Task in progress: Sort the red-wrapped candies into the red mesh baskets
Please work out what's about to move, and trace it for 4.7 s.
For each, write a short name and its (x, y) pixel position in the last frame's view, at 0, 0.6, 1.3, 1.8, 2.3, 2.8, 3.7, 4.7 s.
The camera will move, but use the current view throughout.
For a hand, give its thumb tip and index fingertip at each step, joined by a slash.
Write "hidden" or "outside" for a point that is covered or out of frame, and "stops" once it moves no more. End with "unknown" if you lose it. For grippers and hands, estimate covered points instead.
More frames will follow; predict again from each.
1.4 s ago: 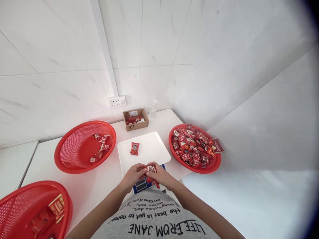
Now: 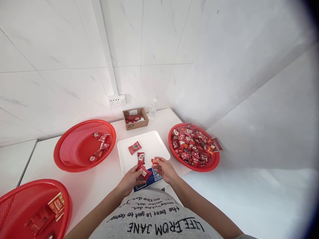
small orange candy: (155, 161) (149, 153) (147, 148) (148, 148) stops
dark red candy with white label: (144, 172) (141, 172) (134, 172) (129, 172) (130, 171) (144, 178) (147, 169) (151, 169)
left hand: (145, 168)/(146, 168) (144, 167)/(144, 166) (136, 167)/(136, 167) (132, 168)/(131, 168) (133, 168)/(133, 168) (148, 178)/(146, 177) (151, 166)/(150, 171) (156, 166)/(154, 169)
right hand: (155, 158)/(155, 158) (151, 163)/(150, 158) (148, 161)/(144, 154) (140, 159)/(137, 152) (138, 157)/(136, 150) (147, 175)/(147, 178) (185, 152)/(187, 147) (186, 155)/(187, 150)

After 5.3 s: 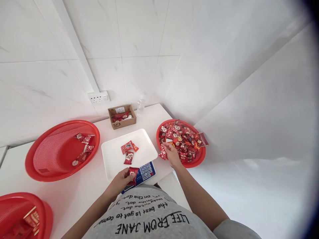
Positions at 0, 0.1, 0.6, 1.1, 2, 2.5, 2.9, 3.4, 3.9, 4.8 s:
dark red candy with white label: (133, 175) (132, 176) (124, 179) (120, 180) (128, 180) (129, 178) (129, 178) (128, 180) (128, 179) (120, 185)
red candy with white floral pattern: (164, 151) (154, 153) (143, 159) (139, 162) (130, 170) (126, 169) (126, 169) (125, 170) (125, 169) (118, 172)
small dark red and black candy: hidden hidden hidden hidden hidden hidden hidden hidden (179, 155) (134, 155)
left hand: (137, 172)/(137, 174) (135, 174)/(136, 175) (128, 176)/(128, 178) (126, 177)/(126, 178) (134, 174)/(135, 177) (132, 171)/(133, 172) (133, 171)/(132, 172) (131, 172)/(131, 174) (131, 172)/(131, 174) (125, 176)/(125, 178)
right hand: (164, 146)/(162, 143) (156, 146)/(154, 144) (140, 153)/(136, 151) (132, 153)/(126, 148) (129, 166)/(125, 158) (185, 147)/(192, 142) (183, 155)/(186, 146) unknown

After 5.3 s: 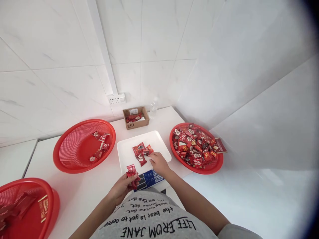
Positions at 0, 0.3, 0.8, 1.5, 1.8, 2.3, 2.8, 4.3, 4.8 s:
dark red candy with white label: (134, 183) (134, 182) (135, 181) (138, 182) (138, 183) (136, 184) (142, 180) hidden hidden
red candy with white floral pattern: (132, 171) (132, 170) (133, 169) (136, 170) (136, 171) (135, 172) (148, 175) (186, 156) (187, 156)
small red candy: hidden hidden hidden hidden (186, 156) (151, 160) stops
left hand: (138, 174)/(137, 176) (139, 173)/(138, 175) (137, 172)/(138, 174) (141, 174)/(141, 176) (141, 174)/(140, 176) (140, 175)/(139, 177) (149, 187)/(151, 185) (145, 162)/(145, 154) (145, 164)/(147, 155)
right hand: (151, 159)/(147, 156) (149, 158)/(148, 150) (179, 152)/(179, 148) (183, 158)/(181, 153) (186, 154)/(184, 154) (159, 153)/(157, 151) (142, 177)/(137, 175) (183, 150)/(179, 149) (184, 151)/(182, 151)

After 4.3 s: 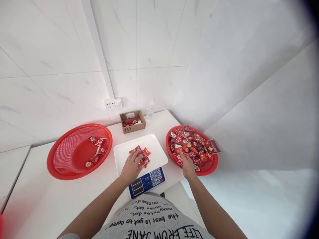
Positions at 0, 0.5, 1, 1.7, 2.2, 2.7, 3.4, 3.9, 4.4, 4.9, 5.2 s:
dark red candy with round white logo: hidden hidden hidden (139, 163) (136, 160) (134, 157) (129, 160) stops
small red candy: (146, 162) (146, 162) (149, 163) (143, 163) (140, 164) (137, 165) stops
red mesh basket: (80, 151) (80, 151) (80, 151) (80, 151) (80, 151) (80, 151) (80, 153) (65, 165) (5, 212) stops
red mesh basket: (10, 213) (10, 213) (10, 213) (10, 213) (10, 213) (10, 213) (10, 213) (58, 175) (74, 162) (82, 156) (83, 156)
left hand: (141, 165)/(142, 157) (142, 167)/(144, 158) (151, 165)/(149, 152) (143, 159)/(142, 148) (145, 160)/(145, 151) (131, 152)/(127, 144) (92, 166)/(89, 163) unknown

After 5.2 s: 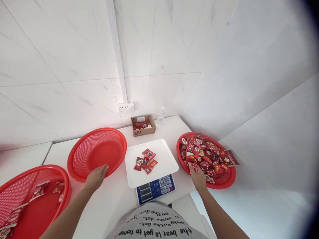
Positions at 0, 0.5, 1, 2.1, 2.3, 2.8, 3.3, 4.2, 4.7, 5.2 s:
red candy packet with black and white logo: (149, 154) (149, 154) (149, 154) (148, 151) (145, 148) (108, 144) (113, 148) stops
dark red candy with round white logo: (139, 164) (139, 162) (138, 163) (108, 157) stops
small orange candy: (153, 163) (153, 163) (153, 163) (153, 163) (153, 163) (153, 163) (159, 158) (107, 155) (96, 151) (96, 151)
red candy with white floral pattern: (194, 168) (193, 167) (193, 167) (191, 168) (192, 168) (192, 168) (192, 169) (192, 167) (168, 166) (152, 184)
left hand: (107, 168)/(108, 167) (139, 166)/(139, 157) (134, 166)/(141, 160) (154, 156)/(153, 153) (149, 149)/(149, 147) (116, 142)/(111, 139) (155, 164)/(159, 158) (111, 153)/(112, 151) (144, 173)/(144, 170) (147, 180)/(149, 181)
right hand: (189, 163)/(188, 164) (189, 163)/(188, 164) (189, 163)/(188, 164) (189, 163)/(187, 163) (189, 163)/(187, 163) (189, 163)/(187, 164) (189, 163)/(187, 163) (189, 164)/(187, 164) (165, 164)/(163, 165) (149, 178)/(143, 179)

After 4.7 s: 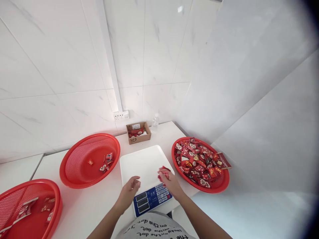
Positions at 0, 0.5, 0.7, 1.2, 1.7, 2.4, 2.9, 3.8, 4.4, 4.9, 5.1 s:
dark red candy with white label: hidden (143, 190) (139, 188) (139, 166) stops
red candy with white floral pattern: (164, 173) (148, 193) (152, 192) (154, 192) (148, 171) stops
left hand: (140, 181)/(140, 178) (143, 189)/(145, 190) (140, 183)/(140, 189) (138, 180)/(137, 178) (135, 200)/(136, 197) (143, 185)/(144, 183) (142, 183)/(143, 178) (142, 172)/(144, 168) (146, 174)/(147, 169) (151, 174)/(152, 169) (158, 174)/(158, 169)
right hand: (161, 171)/(159, 172) (144, 186)/(139, 188) (149, 184)/(144, 187) (150, 202)/(149, 191) (150, 179)/(157, 168) (185, 184)/(185, 181) (191, 173)/(190, 167) (187, 172)/(187, 168) (183, 171)/(186, 170) (188, 163)/(188, 168) (186, 162)/(188, 168)

